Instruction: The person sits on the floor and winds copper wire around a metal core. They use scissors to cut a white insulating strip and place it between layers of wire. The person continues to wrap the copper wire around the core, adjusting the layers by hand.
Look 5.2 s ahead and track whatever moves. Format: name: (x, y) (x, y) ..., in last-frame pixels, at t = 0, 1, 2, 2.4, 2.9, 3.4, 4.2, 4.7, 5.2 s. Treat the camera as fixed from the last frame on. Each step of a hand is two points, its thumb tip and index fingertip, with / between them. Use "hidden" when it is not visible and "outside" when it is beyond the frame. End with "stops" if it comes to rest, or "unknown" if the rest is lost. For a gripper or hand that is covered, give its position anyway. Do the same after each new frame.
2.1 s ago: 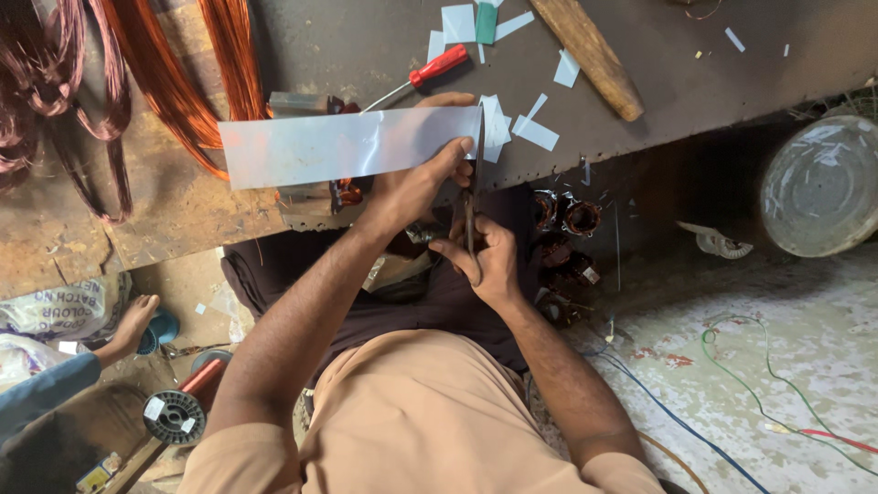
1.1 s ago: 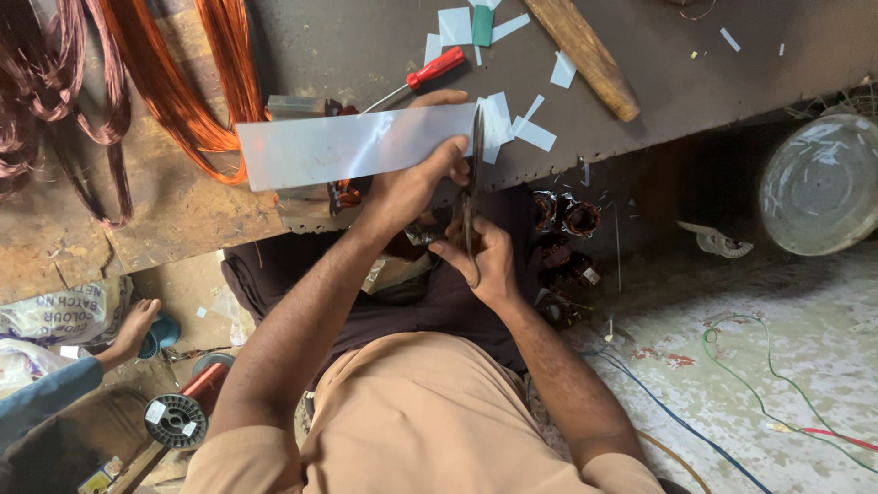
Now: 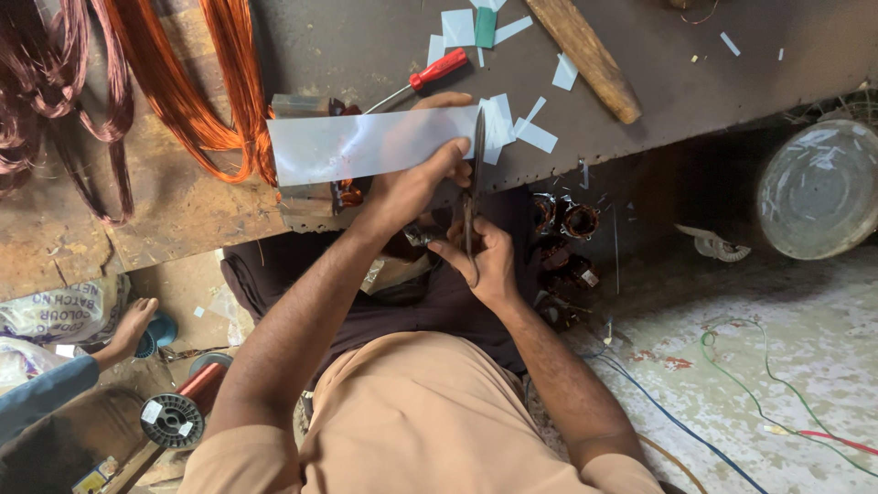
long white insulating strip: (375, 145) (400, 145) (422, 142) (418, 138) (428, 140) (435, 139) (440, 135) (445, 131) (454, 134)
right hand: (433, 244)/(451, 241) (431, 248)/(448, 228) (429, 247)/(450, 224) (432, 244)/(451, 241) (431, 244)/(452, 241) (429, 248)/(448, 225) (431, 247)/(449, 224) (430, 242)/(452, 240) (427, 246)/(449, 222)

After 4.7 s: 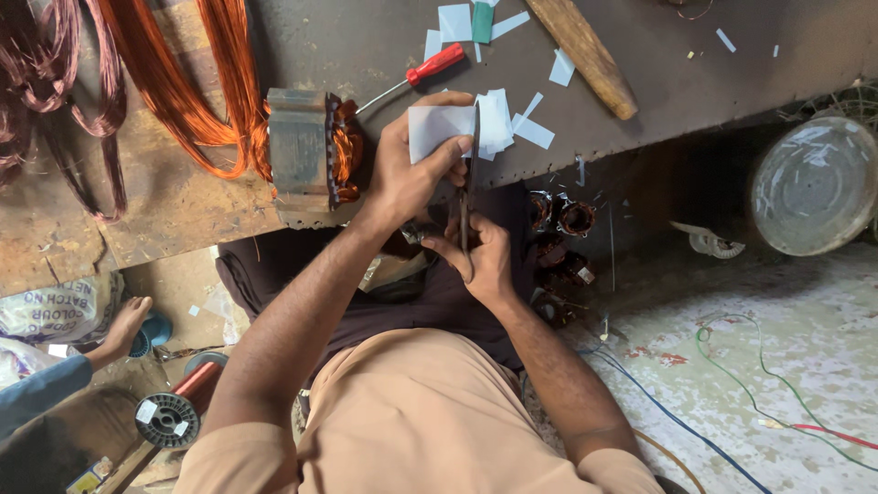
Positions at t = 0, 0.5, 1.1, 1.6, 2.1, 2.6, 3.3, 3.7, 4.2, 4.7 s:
metal scissors: (468, 196) (467, 200) (470, 195) (465, 200) (467, 199) (465, 196) (477, 202) (476, 230) (478, 238) (482, 239)
long white insulating strip: (442, 130) (450, 133) (446, 125) (453, 132) (450, 126) (459, 130) (471, 143) (471, 173) (483, 177) (487, 179)
left hand: (467, 140)/(468, 100) (467, 142)/(467, 105) (452, 138)/(463, 98) (465, 142)/(466, 104) (444, 131)/(456, 94) (464, 139)/(466, 100) (467, 148)/(453, 145) (472, 173)/(468, 129) (480, 188)/(486, 149) (486, 187)/(494, 149)
right hand: (428, 241)/(449, 240) (424, 246)/(447, 222) (429, 243)/(446, 229) (423, 247)/(447, 223) (427, 247)/(442, 226) (423, 242)/(445, 236) (441, 252)/(450, 245) (437, 281)/(449, 258) (435, 285)/(454, 255) (444, 278)/(465, 273)

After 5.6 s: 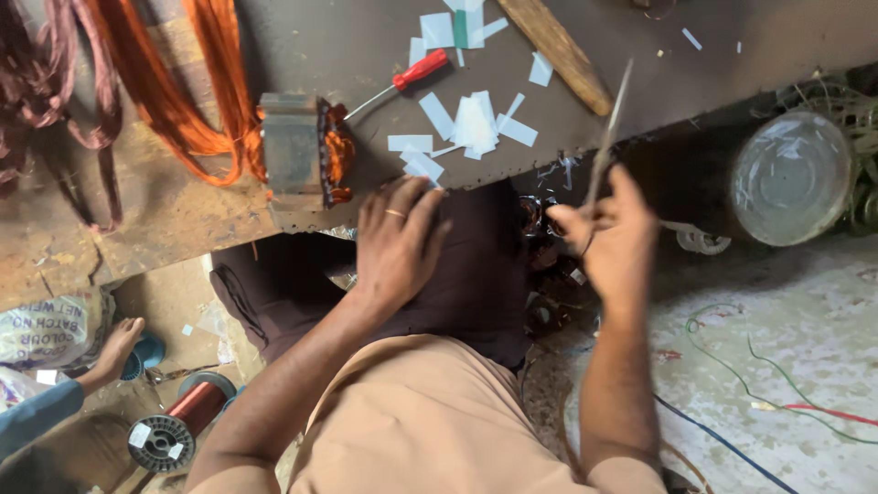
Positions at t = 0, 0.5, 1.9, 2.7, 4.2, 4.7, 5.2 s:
metal scissors: (599, 165) (627, 85) stops
orange copper wire coil: (182, 91) (182, 91) (203, 97) (405, 140) (405, 302) (384, 318) (392, 309)
left hand: (448, 222)/(436, 190) (471, 214)/(451, 199) (268, 171)/(243, 160) (361, 305)/(357, 282) (306, 322)/(364, 315) (264, 313)/(286, 308) (243, 313)/(264, 328)
right hand: (555, 212)/(606, 165) (563, 158)/(569, 128) (397, 157)/(400, 150) (459, 209)/(420, 134) (467, 287)/(461, 271) (506, 326)/(513, 312) (573, 286)/(549, 292)

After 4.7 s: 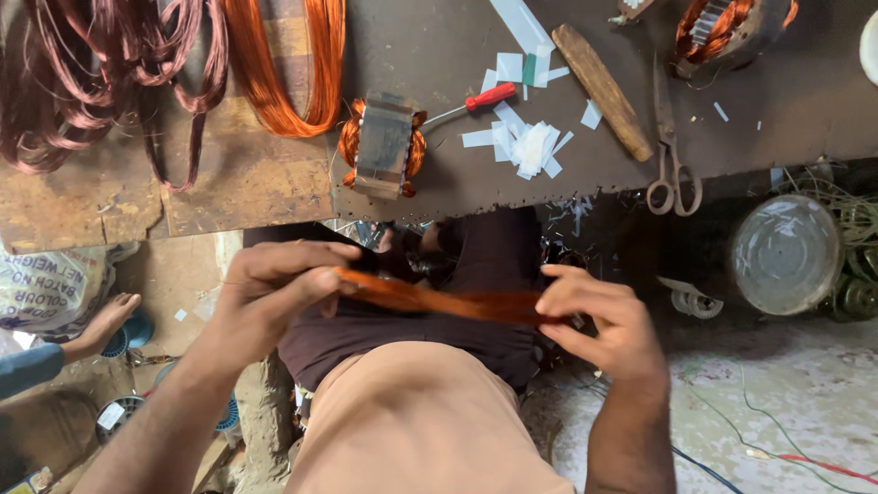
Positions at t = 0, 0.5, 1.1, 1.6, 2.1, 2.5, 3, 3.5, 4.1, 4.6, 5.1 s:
metal stator core with copper windings: (383, 145) (383, 145) (383, 145) (383, 145) (383, 145) (383, 145) (378, 146) (384, 170) (401, 181) stops
orange copper wire coil: (442, 298) (444, 294) (457, 258) (456, 251) (447, 248) (467, 267) (546, 255) (537, 263) (508, 226) (492, 198) (476, 185)
left hand: (333, 276)/(348, 278) (307, 277)/(316, 297) (355, 220)/(366, 255) (381, 209)/(390, 248) (428, 243)/(438, 240) (376, 212)/(382, 199) (365, 153)/(297, 106) (369, 164)/(336, 133) (363, 185)/(379, 164) (370, 160)/(367, 153) (369, 157)/(359, 148)
right hand: (541, 328)/(550, 315) (603, 301)/(577, 308) (572, 263)/(556, 273) (429, 284)/(433, 262) (448, 281)/(441, 262) (453, 297)/(451, 286) (533, 258)/(529, 254) (509, 267)/(519, 260) (446, 215)/(448, 203) (441, 196)/(443, 188) (435, 194)/(442, 186)

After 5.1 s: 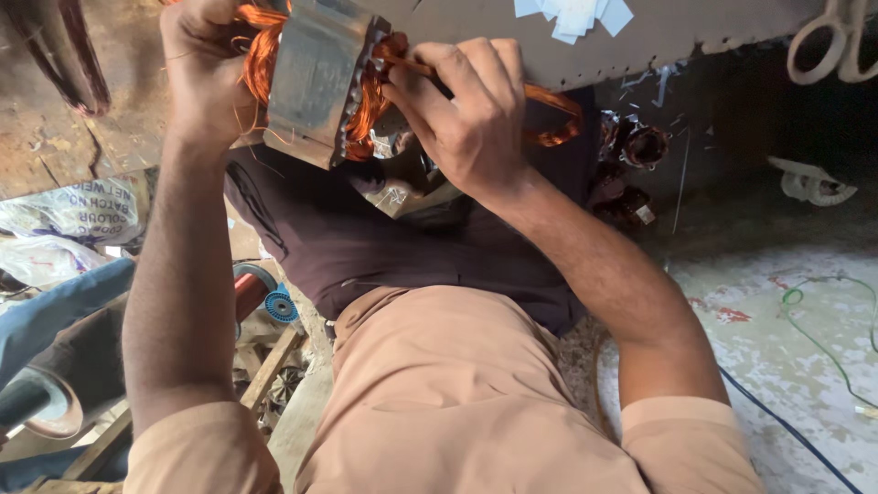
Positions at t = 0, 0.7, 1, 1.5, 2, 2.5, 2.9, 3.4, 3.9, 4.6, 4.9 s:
metal stator core with copper windings: (320, 82) (311, 73) (328, 69) (310, 75) (283, 72) (283, 72) (283, 72) (283, 72) (289, 70) (294, 73) (302, 73)
orange copper wire coil: (432, 71) (410, 70) (411, 67) (385, 79) (386, 87) (386, 87) (386, 87) (386, 87) (392, 66) (417, 63) (427, 61)
small white insulating piece: hidden hidden outside (510, 7) (512, 47) (419, 199) (416, 236) (374, 105) hidden hidden hidden
small white insulating piece: hidden hidden outside outside (471, 66) (476, 47) stops
left hand: (298, 37)/(278, 25) (297, 37)/(287, 15) (292, 32)/(284, 25) (299, 36)/outside (212, 131)/(187, 114) (421, 206)/(415, 158) (418, 240)/(413, 219) (208, 80)/(213, 69) (282, 38)/outside (282, 30)/(266, 17) (283, 26)/(261, 11)
right hand: (393, 86)/(400, 73) (410, 103)/(394, 78) (514, 53)/(509, 36) (498, 78)/(507, 8) (512, 82)/(516, 54) (465, 198)/(471, 177) (437, 229)/(445, 216) (388, 113)/(393, 105) (389, 95)/(391, 87) (385, 87)/(387, 72) (383, 82)/(388, 70)

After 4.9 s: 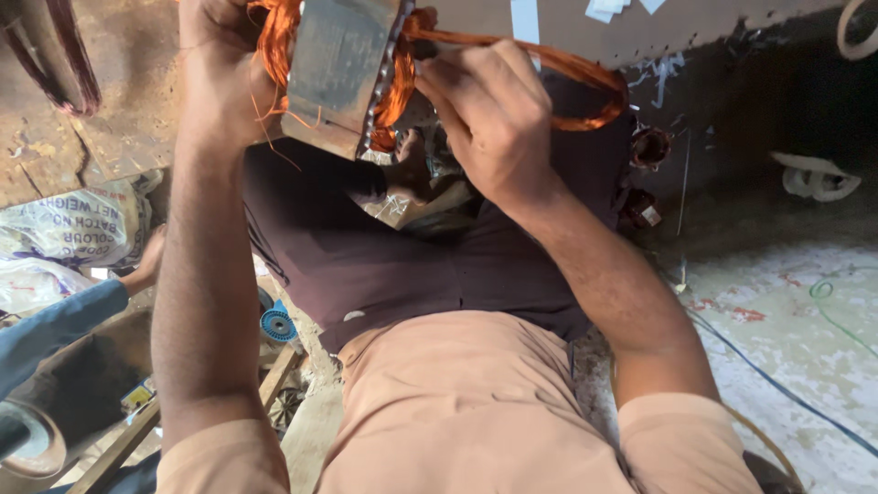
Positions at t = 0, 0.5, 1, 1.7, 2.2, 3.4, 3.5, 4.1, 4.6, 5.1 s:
metal stator core with copper windings: (340, 69) (335, 70) (321, 69) (351, 53) (351, 33) (388, 35) (390, 37) (387, 46) (390, 47) (380, 45)
orange copper wire coil: (466, 55) (472, 65) (473, 67) (467, 82) (428, 138) (441, 147) (443, 149) (441, 152) (444, 155) (456, 150)
small white insulating piece: (525, 22) (525, 22) (525, 22) (525, 22) (525, 22) (525, 22) (525, 22) (525, 22) (525, 22) (492, 60)
left hand: (312, 25)/(291, 9) (310, 27)/(281, 1) (290, 20)/outside outside (284, 23)/outside (313, 59)/(337, 33) (303, 62)/(328, 34) (300, 59)/(334, 47) (335, 61)/(338, 46) (352, 50)/(356, 5)
right hand: (419, 78)/(426, 64) (434, 101)/(413, 72) (432, 120)/(399, 72) (358, 162)/(368, 122) (486, 88)/(459, 83) (455, 112)/(452, 87) (451, 112)/(454, 93) (453, 114)/(454, 101) (458, 111)/(457, 102) (492, 85)/(498, 83)

